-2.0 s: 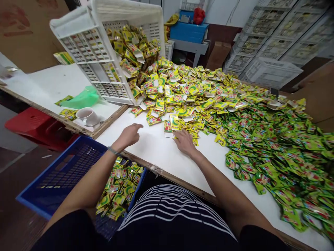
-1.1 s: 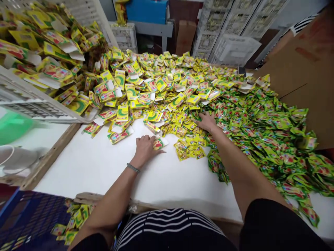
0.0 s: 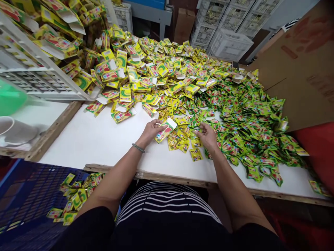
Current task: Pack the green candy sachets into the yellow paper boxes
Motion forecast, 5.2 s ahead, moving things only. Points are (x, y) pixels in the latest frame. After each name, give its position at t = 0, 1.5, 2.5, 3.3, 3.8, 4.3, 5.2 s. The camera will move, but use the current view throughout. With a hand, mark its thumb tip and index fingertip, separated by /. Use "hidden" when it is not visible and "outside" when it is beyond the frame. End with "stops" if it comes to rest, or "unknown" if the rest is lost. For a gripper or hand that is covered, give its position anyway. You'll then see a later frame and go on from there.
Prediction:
yellow paper box: (165, 130) (171, 134) (172, 135) (172, 136) (174, 130) (172, 131) (176, 131)
green candy sachet: (201, 130) (182, 128) (181, 128) hidden hidden hidden hidden
left hand: (169, 127)/(163, 125) (177, 129)/(171, 126) (177, 131)/(174, 127) (178, 132)/(175, 127) (175, 124)/(173, 120) (177, 128)/(173, 123) (178, 130)/(173, 124)
right hand: (194, 130)/(198, 124) (189, 131)/(186, 127) (184, 127)/(183, 129) (179, 128)/(177, 135) (181, 126)/(178, 125) (178, 130)/(175, 130) (179, 128)/(179, 127)

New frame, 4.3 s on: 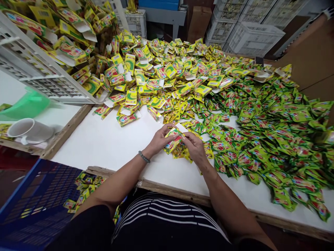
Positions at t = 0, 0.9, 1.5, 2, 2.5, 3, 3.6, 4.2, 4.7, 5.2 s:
yellow paper box: (174, 139) (178, 139) (174, 139) (175, 140) (177, 141) (175, 142) (174, 139) (174, 141) (173, 140) (158, 167)
left hand: (180, 136)/(177, 129) (181, 138)/(177, 130) (178, 133)/(175, 129) (177, 133)/(172, 129) (179, 135)/(174, 128) (180, 137)/(177, 130) (176, 131)/(174, 127) (178, 133)/(176, 129) (177, 132)/(176, 126) (172, 147)/(169, 147)
right hand: (182, 136)/(179, 136) (183, 135)/(183, 134) (178, 140)/(178, 132) (186, 137)/(178, 129) (182, 136)/(179, 133) (182, 139)/(182, 134) (185, 136)/(182, 129) (184, 140)/(182, 136) (178, 141)/(178, 135) (184, 144)/(185, 141)

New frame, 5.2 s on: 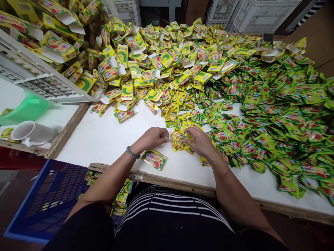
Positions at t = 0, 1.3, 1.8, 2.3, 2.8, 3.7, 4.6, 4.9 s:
yellow paper box: (152, 107) (152, 107) (152, 107) (152, 107) (152, 107) (167, 124) (180, 136) (179, 136)
green and yellow candy sachets: hidden (195, 125) (187, 125) (182, 124) (183, 124) (195, 124) (191, 123) (192, 124)
left hand: (171, 141)/(167, 140) (176, 117)/(170, 111) (189, 126)/(181, 122) (186, 128)/(178, 123) (185, 124)/(176, 120) (172, 124)/(167, 120) (188, 134)/(184, 128) (187, 132)/(184, 125)
right hand: (183, 136)/(184, 133) (191, 123)/(192, 124) (190, 124)/(192, 120) (186, 126)/(186, 124) (186, 123)/(190, 125) (191, 122)/(194, 120) (190, 123)/(191, 121) (190, 123)/(194, 122)

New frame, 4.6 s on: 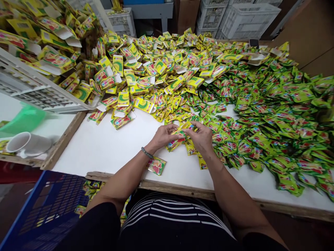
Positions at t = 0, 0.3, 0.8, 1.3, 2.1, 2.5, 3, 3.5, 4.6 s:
yellow paper box: (176, 140) (175, 140) (174, 140) (172, 135) (176, 137) (175, 138) (172, 136) (153, 160) (150, 167)
left hand: (184, 138)/(180, 132) (183, 136)/(180, 129) (182, 137)/(179, 129) (179, 128)/(174, 122) (182, 133)/(177, 124) (179, 130)/(179, 123) (177, 126)/(176, 120) (169, 160)/(171, 152) (177, 114)/(176, 112)
right hand: (185, 127)/(187, 124) (186, 127)/(190, 125) (182, 129)/(178, 133) (179, 131)/(177, 130) (183, 128)/(183, 128) (185, 130)/(181, 129) (179, 133)/(176, 124) (196, 120)/(194, 114) (199, 116)/(197, 119)

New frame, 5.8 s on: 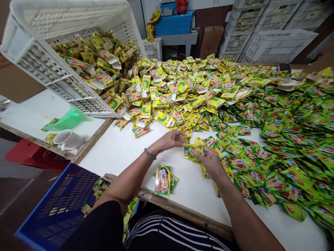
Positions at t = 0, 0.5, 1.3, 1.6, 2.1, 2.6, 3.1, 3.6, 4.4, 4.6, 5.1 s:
yellow paper box: (163, 119) (168, 127) (182, 149) (186, 151) (185, 151) (189, 151) (189, 150) (188, 150) (185, 150) (185, 151) (185, 152)
green and yellow candy sachets: (194, 150) (199, 148) (206, 140) (204, 144) (204, 146) (205, 143) (199, 143) hidden hidden hidden hidden
left hand: (185, 144)/(187, 136) (166, 131)/(166, 123) (190, 150)/(184, 144) (195, 152)/(190, 150) (194, 149)/(190, 150) (196, 157)/(199, 144) (198, 154)/(196, 149) (197, 151)/(194, 148) (193, 146)/(189, 138) (192, 146)/(188, 138) (193, 149)/(184, 138)
right hand: (190, 152)/(191, 149) (196, 148)/(202, 153) (205, 142)/(206, 139) (203, 146)/(203, 143) (204, 148)/(202, 143) (202, 142)/(208, 143) (199, 142)/(198, 145) (198, 143)/(195, 145) (194, 146)/(191, 142) (194, 146)/(195, 145) (193, 146)/(190, 146)

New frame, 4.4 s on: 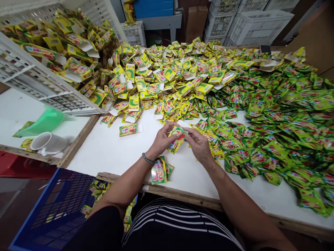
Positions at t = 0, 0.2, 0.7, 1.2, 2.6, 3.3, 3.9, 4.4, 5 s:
yellow paper box: (176, 139) (176, 141) (177, 142) (178, 144) (164, 161) stops
yellow paper box: (128, 130) (128, 130) (128, 130) (128, 130) (153, 139) (173, 131) (174, 138) (172, 138) (175, 139)
green candy sachet: hidden hidden hidden hidden (179, 131) (194, 127) (184, 129) (181, 131) hidden
small yellow sachet: hidden hidden hidden hidden hidden hidden hidden (195, 138) (186, 129)
left hand: (183, 135)/(179, 128) (183, 135)/(179, 128) (185, 138)/(175, 129) (183, 135)/(176, 129) (153, 139)/(148, 130) (175, 133)/(172, 127) (181, 134)/(178, 130) (179, 133)/(174, 130) (183, 137)/(180, 132)
right hand: (185, 134)/(182, 132) (185, 135)/(186, 134) (184, 135)/(181, 135) (186, 137)/(183, 136) (183, 139)/(179, 130) (194, 128)/(193, 127) (187, 128)/(187, 129) (190, 138)/(198, 137) (184, 132)/(191, 135)

